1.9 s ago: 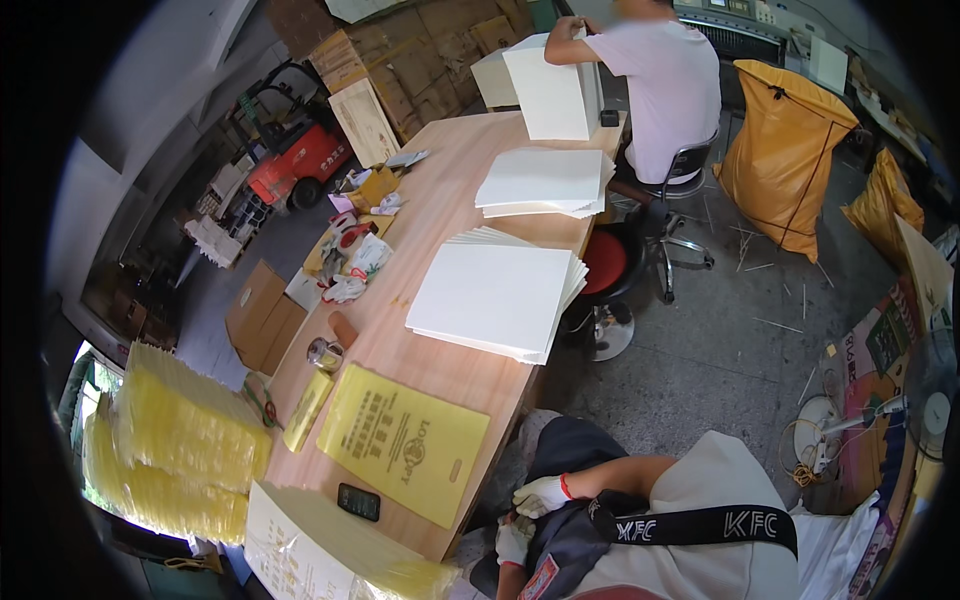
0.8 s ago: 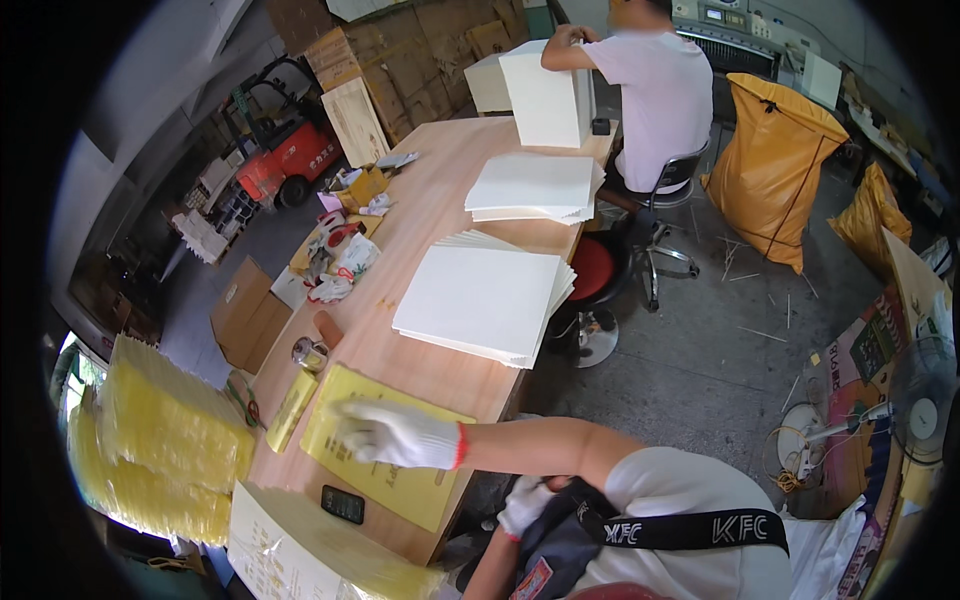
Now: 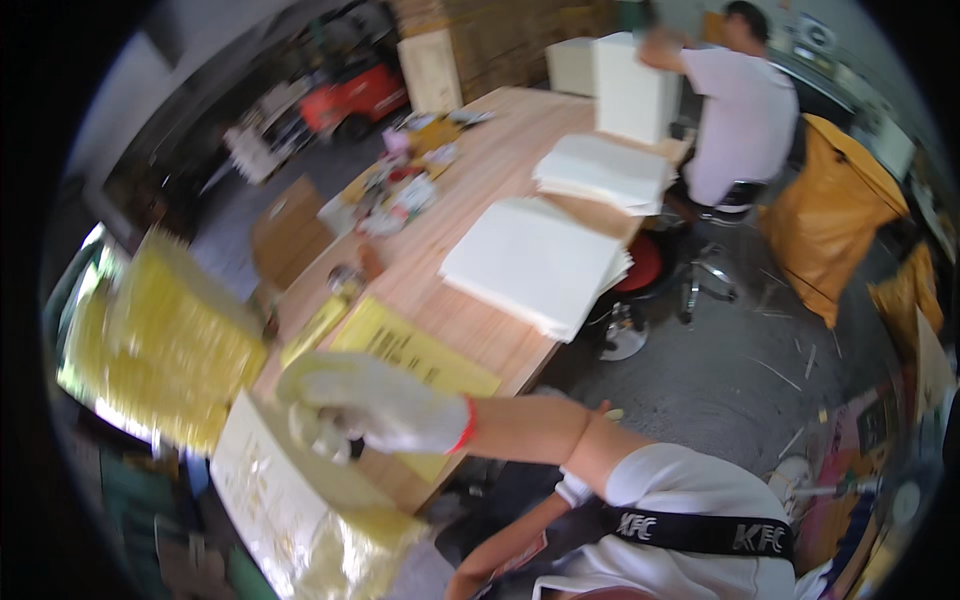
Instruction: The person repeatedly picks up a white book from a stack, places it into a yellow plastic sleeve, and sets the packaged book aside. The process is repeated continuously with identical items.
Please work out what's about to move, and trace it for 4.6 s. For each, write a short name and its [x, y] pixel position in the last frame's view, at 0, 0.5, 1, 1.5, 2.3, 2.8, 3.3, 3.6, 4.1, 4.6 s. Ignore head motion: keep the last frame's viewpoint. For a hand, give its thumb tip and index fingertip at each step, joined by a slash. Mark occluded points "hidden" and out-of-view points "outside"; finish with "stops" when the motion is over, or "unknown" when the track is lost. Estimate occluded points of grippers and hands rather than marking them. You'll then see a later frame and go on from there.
yellow printed plastic sleeve: [413, 375] [413, 375] [409, 379] [409, 374] [415, 386] [435, 388] [396, 412] [422, 394] [387, 422] [409, 385]
thin white paper book: [528, 262] [528, 262] [528, 262] [528, 262] [528, 262] [547, 261] [524, 366] [526, 339] [479, 408] [476, 389]
left hand: [600, 462]/[598, 449] [468, 438]/[457, 436] [440, 415]/[440, 415] [415, 394]/[403, 370] [476, 421]/[475, 405] [540, 370]/[541, 357] [484, 399]/[484, 387] [559, 430]/[520, 383] [470, 441]/[455, 392] [540, 421]/[559, 392]
right hand: [307, 379]/[290, 395] [527, 396]/[516, 404] [464, 417]/[466, 432] [483, 393]/[507, 412] [552, 381]/[549, 372] [592, 314]/[592, 308] [584, 350]/[575, 344] [534, 380]/[534, 367] [533, 414]/[535, 399] [483, 418]/[473, 401]

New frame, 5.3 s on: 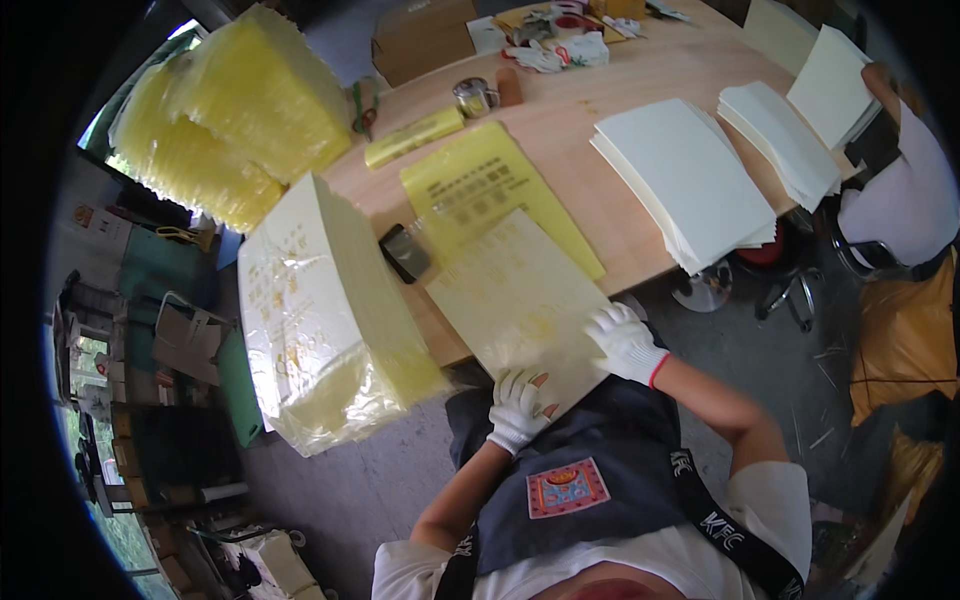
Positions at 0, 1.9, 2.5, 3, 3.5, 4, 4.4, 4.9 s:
yellow printed plastic sleeve: [502, 292] [532, 286] [387, 304] [279, 321] [290, 313] stops
thin white paper book: [525, 312] [530, 267] [386, 284] [280, 303] [289, 296] stops
yellow printed plastic sleeve: [492, 202] [492, 202] [492, 202] [492, 202] [492, 202] [492, 202] [499, 227] [547, 236]
left hand: [551, 405]/[545, 376] [495, 417]/[490, 415] [417, 386]/[411, 386] [294, 420]/[303, 415] [466, 369]/[466, 365] [524, 287]/[516, 289] [497, 252]/[495, 246] [614, 309]/[641, 296]
right hand: [595, 362]/[589, 333] [639, 382]/[650, 386] [502, 336]/[490, 336] [365, 363]/[390, 368] [546, 391]/[550, 395] [564, 380]/[562, 387] [519, 254]/[529, 263] [554, 277]/[557, 274]

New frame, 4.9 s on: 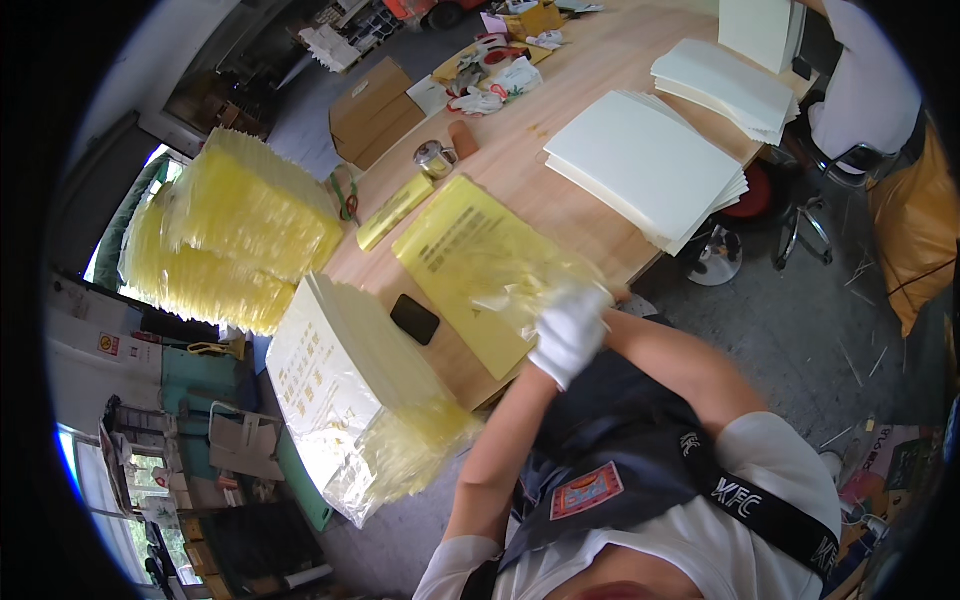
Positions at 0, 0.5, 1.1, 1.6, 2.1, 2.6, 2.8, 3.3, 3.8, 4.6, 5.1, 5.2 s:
yellow printed plastic sleeve: [510, 273] [495, 267] [502, 273] [523, 302] [491, 330] [495, 289] [493, 309] [525, 340] [527, 321] [286, 409] [305, 414] [306, 409]
thin white paper book: [645, 165] [645, 165] [639, 211] [626, 260] [571, 319] [539, 297] [538, 326] [550, 361] [525, 303] [287, 383] [305, 396] [304, 392]
left hand: [597, 316]/[616, 295] [548, 317]/[551, 307] [599, 268]/[615, 266] [644, 365]/[622, 305] [589, 377]/[580, 324] [612, 343]/[633, 311] [572, 358]/[570, 353] [532, 444]/[525, 450] [531, 438]/[529, 431] [290, 489]/[294, 484] [322, 482]/[316, 469] [328, 485]/[320, 477]
right hand: [543, 303]/[548, 299] [658, 259]/[646, 247] [648, 301]/[642, 284] [629, 299]/[636, 297] [599, 332]/[615, 320] [543, 309]/[534, 289] [588, 381]/[579, 357] [649, 377]/[658, 371] [651, 359]/[663, 358] [386, 383]/[404, 387] [370, 416]/[351, 371] [381, 431]/[350, 396]

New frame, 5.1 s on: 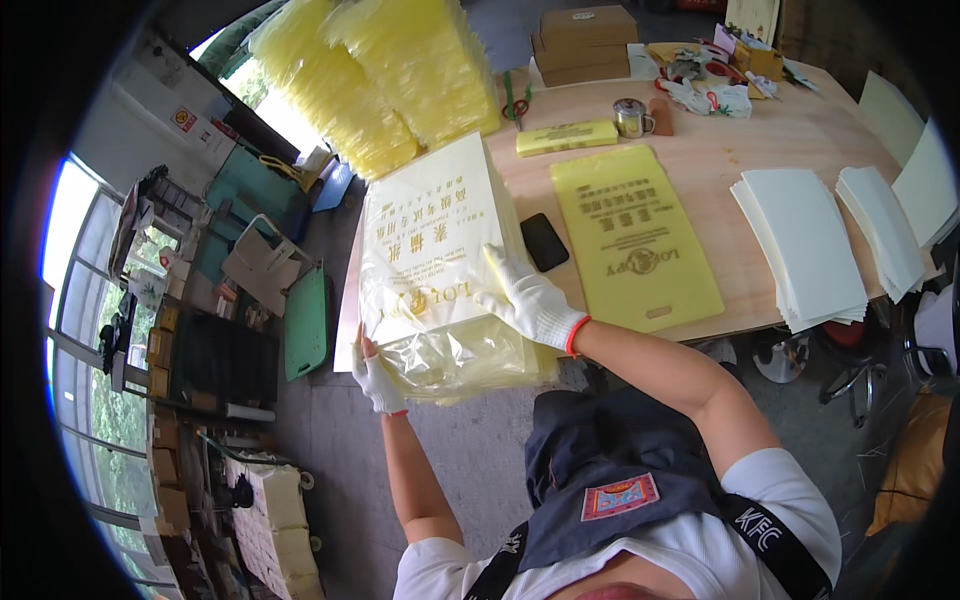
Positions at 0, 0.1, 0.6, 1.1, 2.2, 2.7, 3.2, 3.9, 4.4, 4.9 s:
yellow printed plastic sleeve: [430, 258] [428, 254] [455, 246] stops
thin white paper book: [430, 240] [428, 236] [453, 231] stops
yellow printed plastic sleeve: [636, 237] [636, 237] [636, 237] [636, 237] [739, 309] [689, 232] [685, 242] [693, 254] [717, 275] [670, 278]
thin white paper book: [799, 243] [799, 243] [799, 243] [799, 243] [799, 243] [806, 244] [777, 301] [762, 308] [706, 323] [677, 309]
left hand: [365, 337]/[363, 321] [369, 344]/[361, 330] [606, 382]/[605, 372] [652, 308]/[644, 305] [752, 408]/[772, 406] [719, 302]/[724, 296] [742, 303]/[748, 303] [700, 259]/[693, 235] [707, 418]/[728, 414] [702, 353]/[707, 348]
right hand: [481, 301]/[487, 246] [481, 322]/[473, 270] [654, 400]/[653, 388] [666, 402]/[662, 392] [673, 286]/[680, 262] [799, 321]/[803, 306] [757, 366]/[769, 348] [772, 367]/[779, 354] [742, 332]/[730, 333] [691, 389]/[700, 360]

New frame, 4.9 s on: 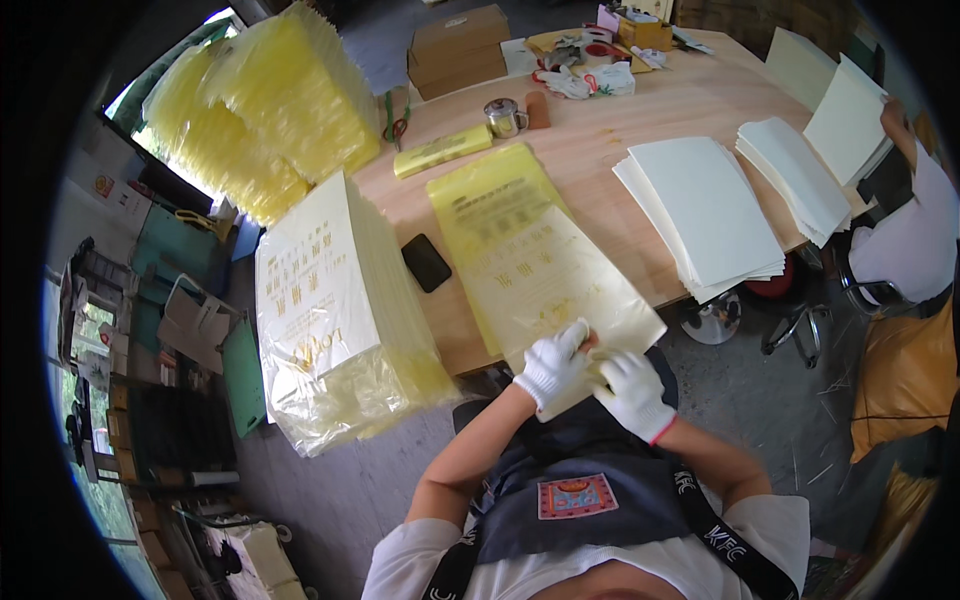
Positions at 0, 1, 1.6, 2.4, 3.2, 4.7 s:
yellow printed plastic sleeve: [540, 282] [556, 316] [382, 295] [318, 302] stops
thin white paper book: [562, 307] [553, 294] [375, 269] [317, 286] stops
yellow printed plastic sleeve: [495, 217] [495, 217] [495, 217] [495, 217] [566, 242] [625, 267]
thin white paper book: [702, 210] [702, 210] [702, 210] [702, 210] [702, 210] [670, 266]
left hand: [592, 348]/[596, 343] [502, 448]/[500, 447] [348, 401]/[350, 408] [535, 340]/[524, 337] [509, 249]/[510, 236] [619, 283]/[632, 283]
right hand: [592, 385]/[594, 355] [647, 420]/[656, 424] [480, 336]/[469, 334] [539, 408]/[553, 411] [560, 291]/[568, 297] [656, 334]/[658, 316]

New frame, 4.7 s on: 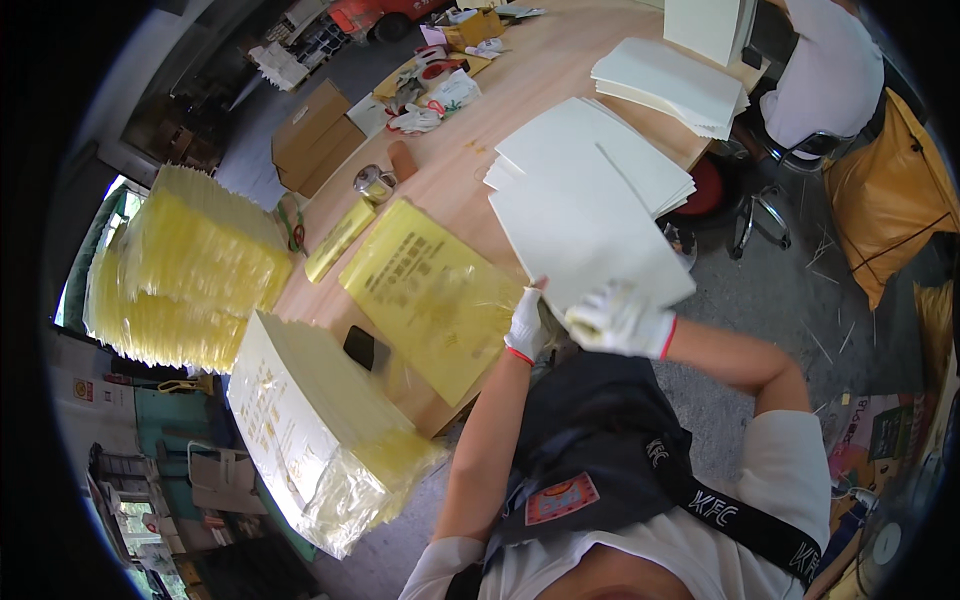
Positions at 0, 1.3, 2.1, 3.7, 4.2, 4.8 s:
yellow printed plastic sleeve: [458, 315] [409, 335] [455, 348] [265, 449] [282, 432] [282, 432]
thin white paper book: [588, 240] [519, 336] [498, 361] [259, 431] [277, 418] [277, 418]
left hand: [537, 286]/[552, 278] [543, 419]/[551, 397] [484, 432]/[480, 433] [280, 532]/[283, 527] [491, 386]/[482, 383] [467, 323]/[466, 322]
right hand: [584, 322]/[576, 305] [538, 329]/[529, 332] [572, 359]/[577, 347] [329, 436]/[361, 434] [529, 436]/[540, 428] [488, 343]/[500, 345]

